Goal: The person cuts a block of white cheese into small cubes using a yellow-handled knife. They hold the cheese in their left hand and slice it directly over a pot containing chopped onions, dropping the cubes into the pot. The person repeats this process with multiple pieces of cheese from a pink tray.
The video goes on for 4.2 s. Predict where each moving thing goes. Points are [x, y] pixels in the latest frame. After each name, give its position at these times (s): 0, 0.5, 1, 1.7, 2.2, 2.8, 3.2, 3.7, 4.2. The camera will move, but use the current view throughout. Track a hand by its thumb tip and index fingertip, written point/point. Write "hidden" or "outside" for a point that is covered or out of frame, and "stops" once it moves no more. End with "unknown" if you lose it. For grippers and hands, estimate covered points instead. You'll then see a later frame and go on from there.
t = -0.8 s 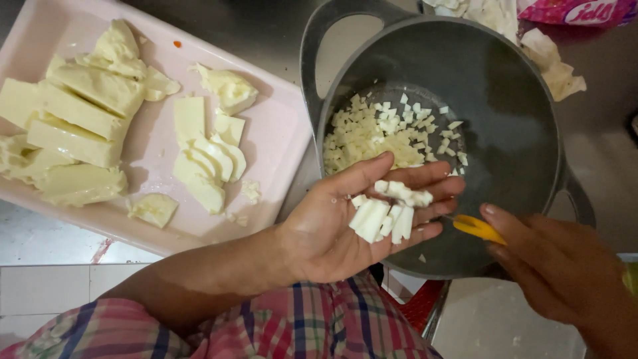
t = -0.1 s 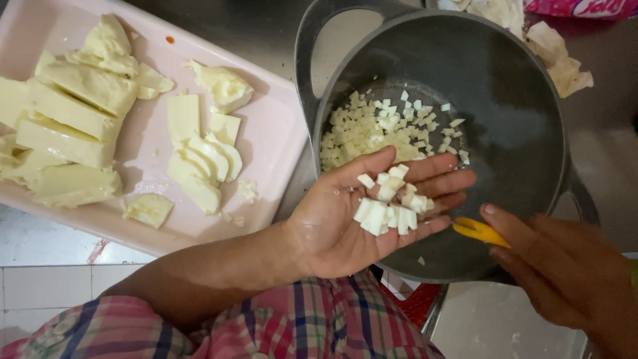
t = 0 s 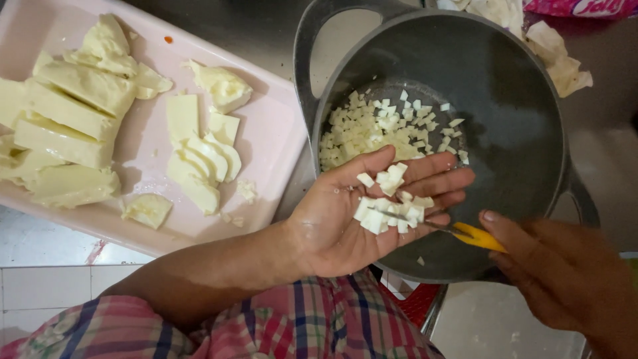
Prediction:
yellow-handled knife: [461, 231] [450, 222] [475, 210] [440, 180] [424, 163] stops
pink plastic napkin pack: [583, 7] [583, 7] [583, 7] [583, 7] [583, 7] [583, 7] outside outside outside
left hand: [392, 147]/[454, 160] [398, 146]/[457, 157] [417, 224]/[428, 211] [458, 207]/[485, 142] [419, 179]/[436, 138] [429, 157]/[427, 124] [427, 149]/[421, 122] [429, 149]/[423, 122] [430, 146]/[425, 119]
right hand: [498, 266]/[486, 218] [486, 244]/[472, 211] [517, 256]/[501, 205] [458, 222]/[454, 181] outside outside outside outside outside

